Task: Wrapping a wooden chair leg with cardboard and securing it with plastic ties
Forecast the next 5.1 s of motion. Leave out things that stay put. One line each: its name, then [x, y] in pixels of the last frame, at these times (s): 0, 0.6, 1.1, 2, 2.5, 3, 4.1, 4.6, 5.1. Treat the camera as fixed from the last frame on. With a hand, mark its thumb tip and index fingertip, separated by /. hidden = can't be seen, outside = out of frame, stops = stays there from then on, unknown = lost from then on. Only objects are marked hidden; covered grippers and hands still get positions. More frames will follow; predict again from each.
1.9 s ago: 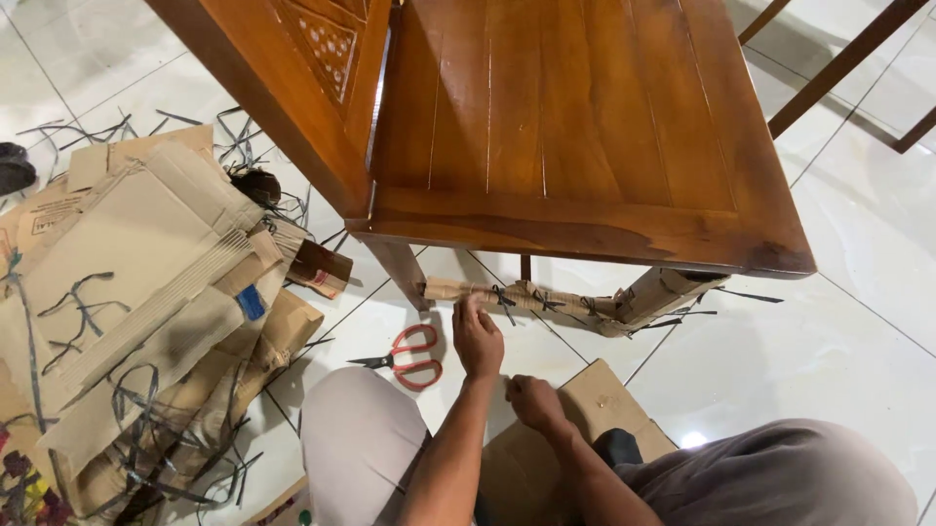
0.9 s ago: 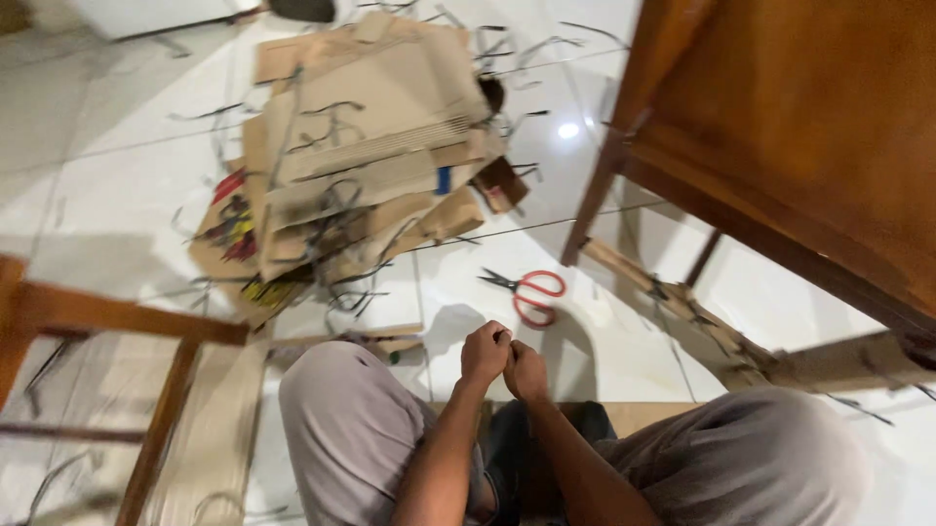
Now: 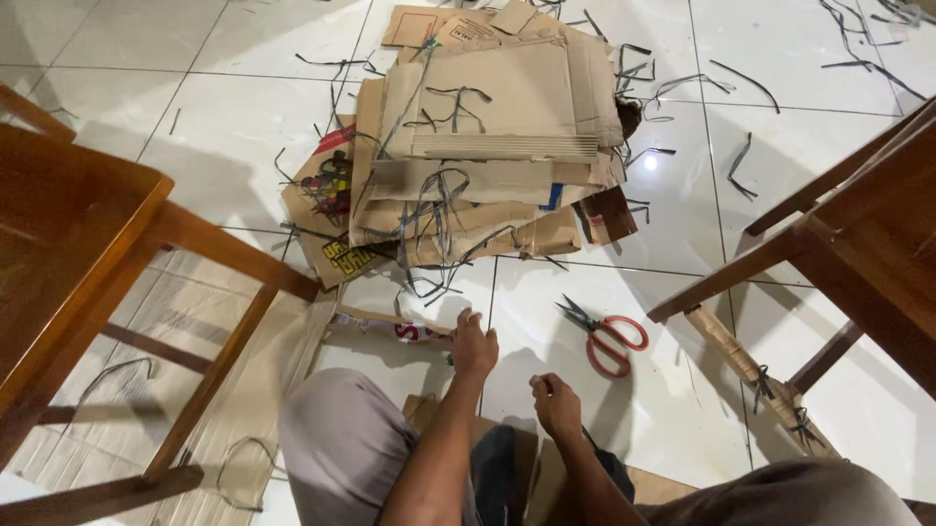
black plastic tie: hidden hidden hidden [465, 283] [563, 332] [656, 388] [678, 430] [658, 381] [659, 365]
left hand: [491, 332]/[480, 318] [490, 293]/[477, 282] [513, 301]/[501, 286] [496, 298]/[480, 284] [564, 336]/[569, 330] [640, 398]/[646, 393] [684, 325]/[698, 326] [686, 332]/[702, 323] [685, 331]/[694, 315]
right hand: [537, 382]/[534, 388] [564, 373]/[560, 379] [582, 381]/[576, 386] [551, 364]/[546, 376] [580, 349]/[573, 356] [672, 384]/[668, 377] [690, 418]/[678, 414] [690, 355]/[681, 357] [677, 348]/[673, 345]

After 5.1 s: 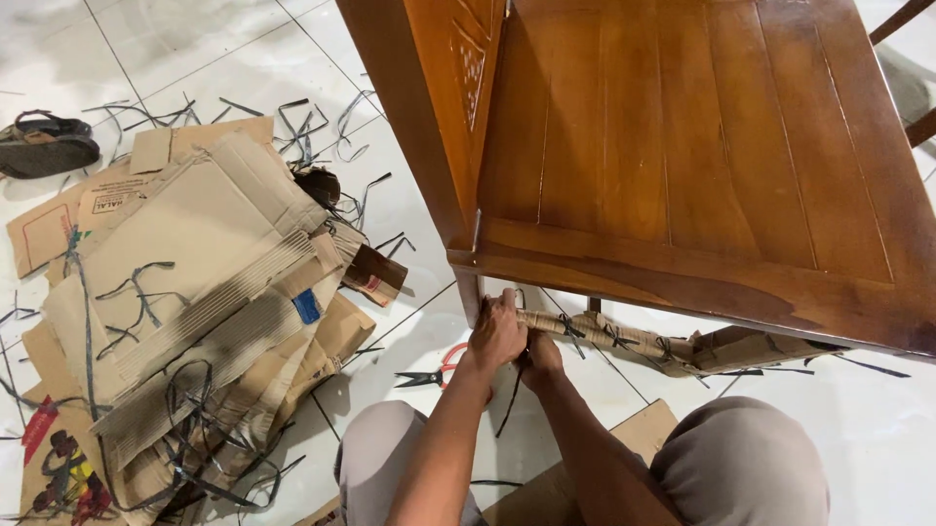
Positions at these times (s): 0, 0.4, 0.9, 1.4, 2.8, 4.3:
black plastic tie: [521, 365] [520, 373] [524, 384] [516, 320] [518, 311] [519, 326]
left hand: [516, 324]/[512, 307] [527, 314]/[516, 315] [526, 304]/[522, 314] [515, 313]/[515, 313] stops
right hand: [523, 338]/[520, 336] [523, 334]/[520, 337] [527, 340]/[520, 343] [517, 351]/[517, 350] [528, 323]/[526, 315] [521, 325]/[519, 327]

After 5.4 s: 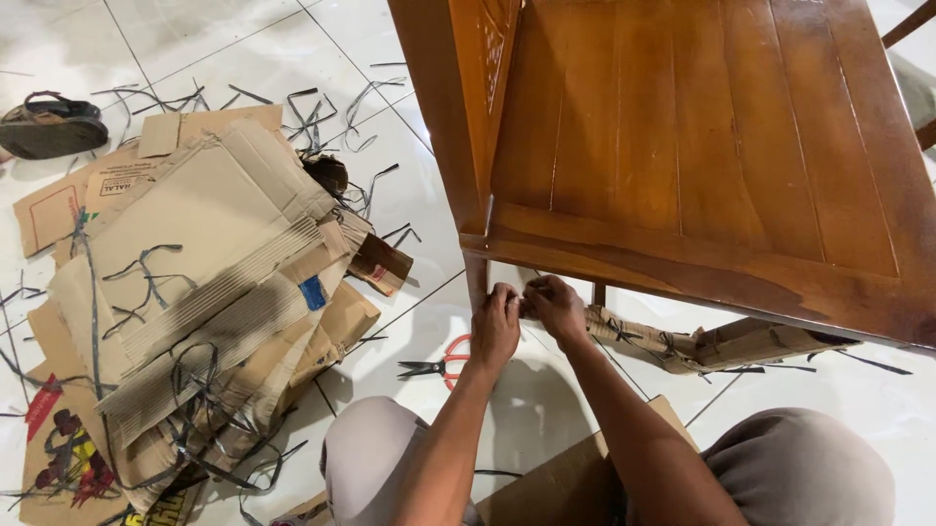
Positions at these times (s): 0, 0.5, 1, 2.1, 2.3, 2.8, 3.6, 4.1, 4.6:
left hand: [516, 299]/[516, 299] [522, 314]/[524, 312] [516, 307]/[516, 306] [513, 301]/[523, 299] [510, 312]/[523, 300] [518, 311]/[520, 301] [511, 318]/[514, 309] [511, 312]/[514, 309] [511, 307]/[514, 299]
right hand: [522, 294]/[526, 286] [530, 295]/[534, 281] [521, 293]/[534, 287] [512, 317]/[514, 318] [514, 315]/[516, 313] [521, 312]/[520, 307] [521, 314]/[520, 315] [528, 313]/[531, 308] [519, 311]/[517, 312]

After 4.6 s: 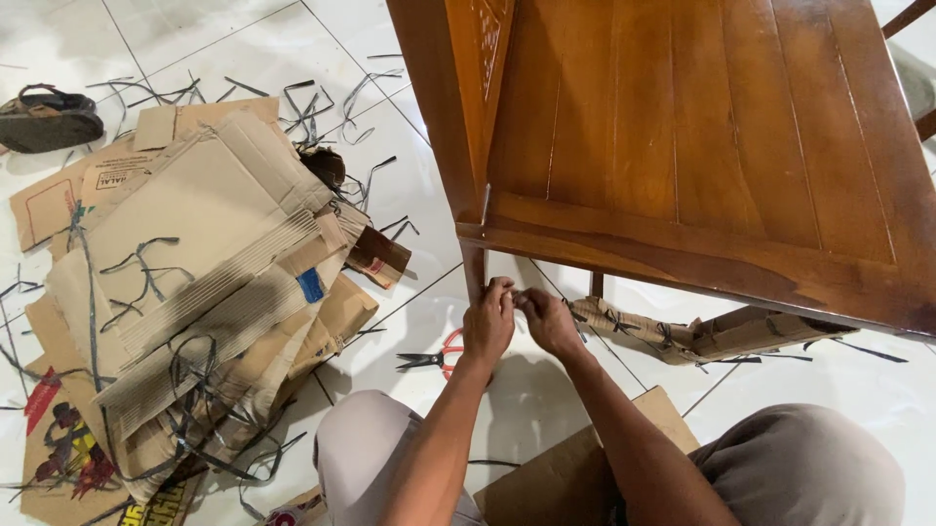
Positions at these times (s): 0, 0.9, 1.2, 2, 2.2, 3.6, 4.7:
black plastic tie: [513, 295] [516, 310] [519, 313] [519, 313] [521, 309] [524, 303] [518, 301]
right hand: [518, 302]/[516, 303] [523, 330]/[518, 323] [521, 339]/[517, 336] [524, 342]/[518, 341] [528, 340]/[519, 340] [525, 311]/[523, 309] [519, 305]/[523, 308]

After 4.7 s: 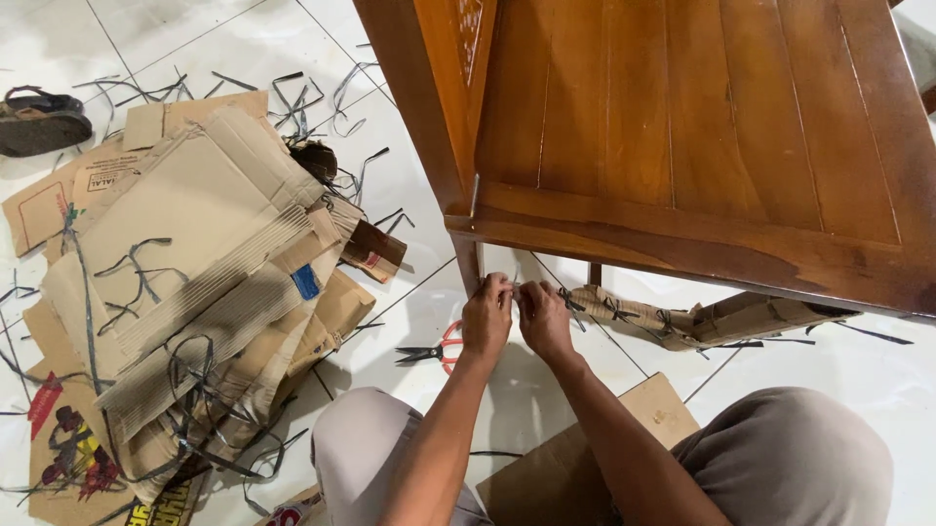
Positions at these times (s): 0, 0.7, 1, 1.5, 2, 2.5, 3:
left hand: [510, 293]/[508, 280] [511, 295]/[510, 296] [508, 290]/[505, 290] [507, 288]/[506, 286] [523, 293]/[510, 284] [538, 304]/[528, 284] [611, 356]/[607, 355]
right hand: [516, 295]/[521, 297] [517, 299]/[525, 302] [520, 301]/[525, 305] [523, 320]/[525, 322] [533, 335]/[532, 336] [564, 347]/[560, 350] [640, 368]/[632, 370]

